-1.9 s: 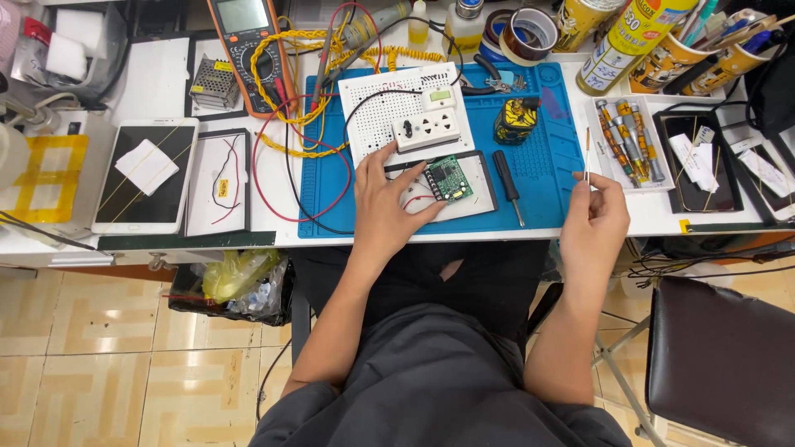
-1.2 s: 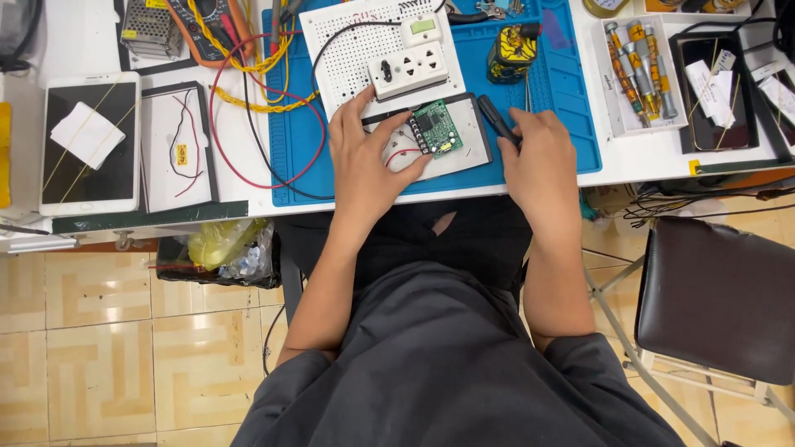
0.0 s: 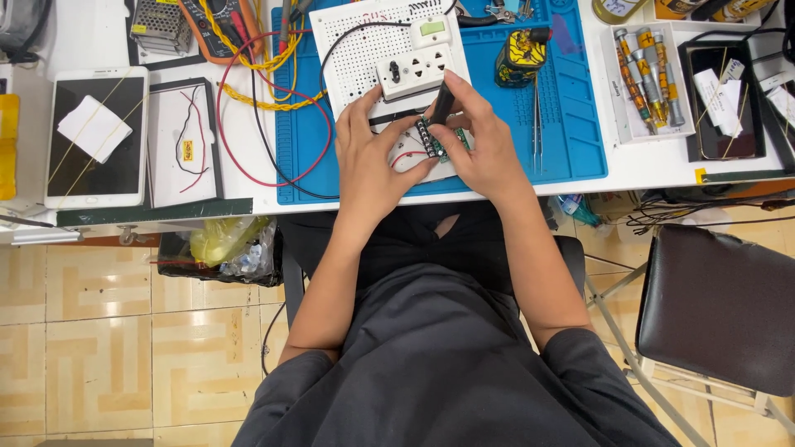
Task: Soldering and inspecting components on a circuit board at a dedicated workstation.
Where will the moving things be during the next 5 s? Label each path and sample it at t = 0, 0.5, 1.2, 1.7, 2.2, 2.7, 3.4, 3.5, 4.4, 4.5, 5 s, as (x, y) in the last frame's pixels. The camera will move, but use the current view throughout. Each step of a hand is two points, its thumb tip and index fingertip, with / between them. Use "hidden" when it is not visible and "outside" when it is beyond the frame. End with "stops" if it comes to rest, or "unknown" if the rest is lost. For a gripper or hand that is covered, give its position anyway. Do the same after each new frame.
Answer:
black-handled screwdriver: (441, 108) (427, 124) (424, 135) (430, 128) (436, 132) (441, 139) (439, 123) (445, 134) (443, 137) (439, 133) (446, 129)
right hand: (434, 128)/(448, 80) (418, 138)/(421, 98) (402, 137)/(385, 103) (414, 133)/(408, 92) (413, 129)/(407, 96) (420, 130)/(412, 97) (418, 128)/(422, 87) (424, 127)/(419, 95) (412, 140)/(417, 99) (420, 132)/(417, 100) (427, 128)/(424, 88)

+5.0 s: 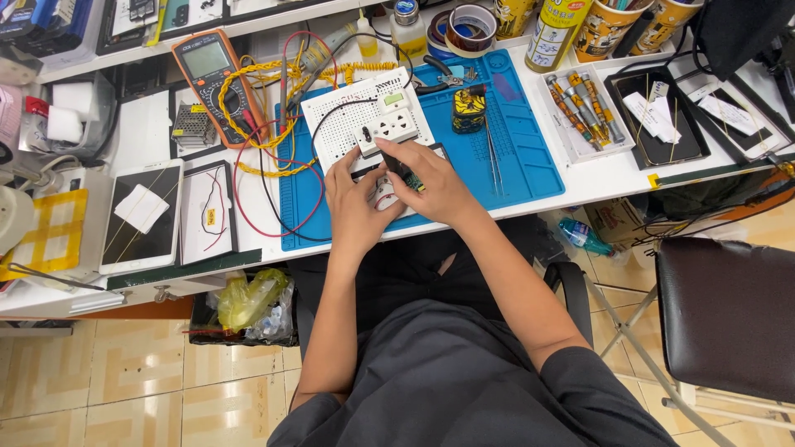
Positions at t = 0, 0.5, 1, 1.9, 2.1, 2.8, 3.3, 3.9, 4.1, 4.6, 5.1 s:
black-handled screwdriver: (397, 168) (400, 169) (392, 163) (389, 162) (390, 157) (398, 159) (394, 164) (393, 159) (395, 154) (394, 160) (485, 126)
right hand: (388, 171)/(373, 139) (382, 176)/(378, 144) (390, 170)/(388, 141) (392, 173)/(393, 141) (395, 169)/(394, 136) (398, 171)/(405, 129) (390, 174)/(394, 146) (394, 173)/(399, 133) (399, 167)/(405, 129) (392, 176)/(398, 135) (490, 120)/(534, 86)

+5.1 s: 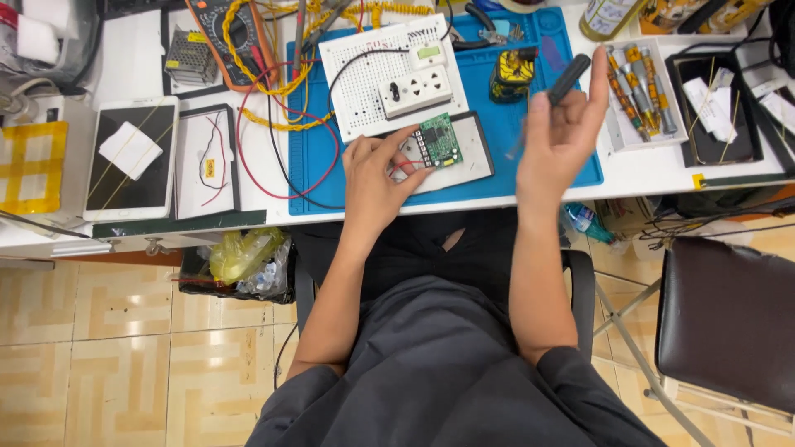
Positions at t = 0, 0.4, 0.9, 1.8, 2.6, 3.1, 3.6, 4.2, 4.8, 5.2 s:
black-handled screwdriver: (550, 99) (560, 118) (512, 123) (512, 123) (512, 123) (512, 123) (512, 123) (519, 122) (463, 133) (444, 142)
metal tweezers: (528, 114) (528, 114) (528, 114) (535, 127) (466, 189) (469, 193) (556, 144) (535, 132) stops
right hand: (545, 91)/(606, 56) (554, 116)/(568, 98) (521, 145)/(540, 134) (543, 137)/(530, 122) (437, 165)/(445, 165) (440, 167)/(442, 170) (552, 131)/(544, 178) (513, 131)/(549, 91) (457, 133)/(469, 118) (439, 145)/(449, 132)

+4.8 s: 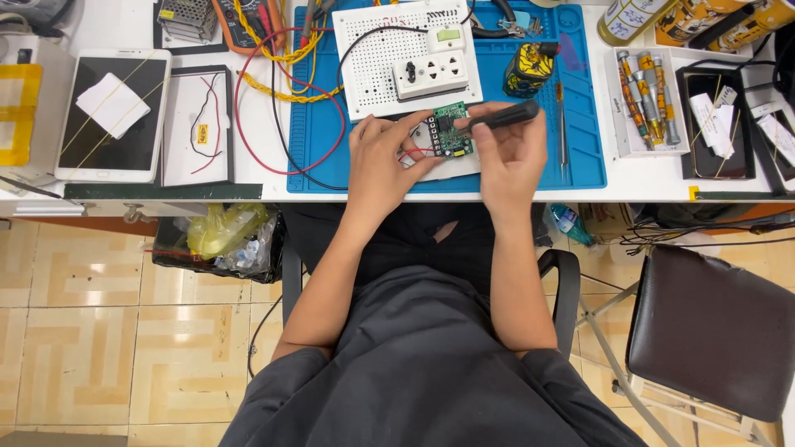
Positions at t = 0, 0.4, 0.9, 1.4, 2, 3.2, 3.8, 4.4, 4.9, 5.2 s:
black-handled screwdriver: (493, 122) (470, 130) (455, 134) (452, 136) (455, 131) (465, 130) (471, 128) (496, 122) (464, 133) (461, 134)
right hand: (479, 122)/(495, 107) (459, 133)/(471, 120) (421, 143)/(436, 127) (440, 135)/(453, 121) (449, 130)/(473, 108) (448, 134)/(491, 97) (454, 134)/(496, 97) (478, 122)/(531, 90) (446, 135)/(482, 100) (443, 136)/(475, 105)

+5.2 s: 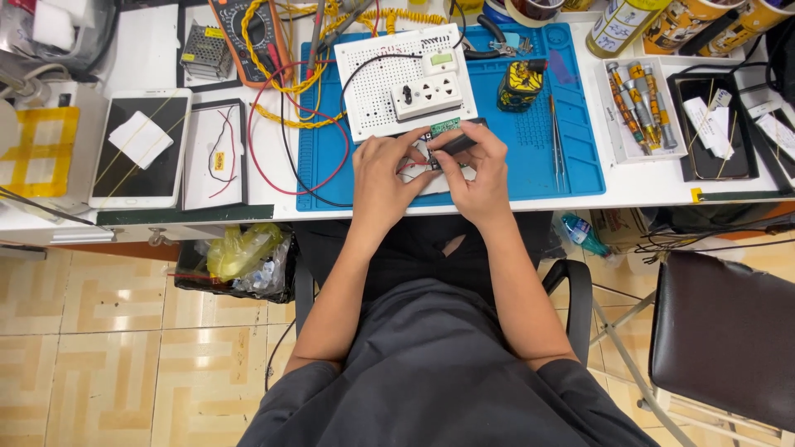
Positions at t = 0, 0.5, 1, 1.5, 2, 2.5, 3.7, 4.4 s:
black-handled screwdriver: (452, 148) (469, 144) (482, 130) (493, 119) (507, 118) (525, 123) (570, 138) (570, 148)
green circuit board: (445, 144) (448, 143) (449, 144) (449, 133) (453, 131) (455, 131) (464, 136) (461, 140)
left hand: (435, 176)/(426, 132) (436, 176)/(427, 132) (436, 174)/(431, 129) (426, 159)/(427, 125) (424, 153)/(425, 128) (428, 158)/(436, 141) (417, 157)/(431, 142) (428, 151)/(426, 143)
right hand: (439, 151)/(465, 120) (448, 145)/(479, 115) (460, 133)/(498, 99) (474, 121)/(513, 89) (485, 118)/(526, 95) (513, 119)/(559, 100) (534, 119)/(587, 101) (540, 122)/(593, 103)

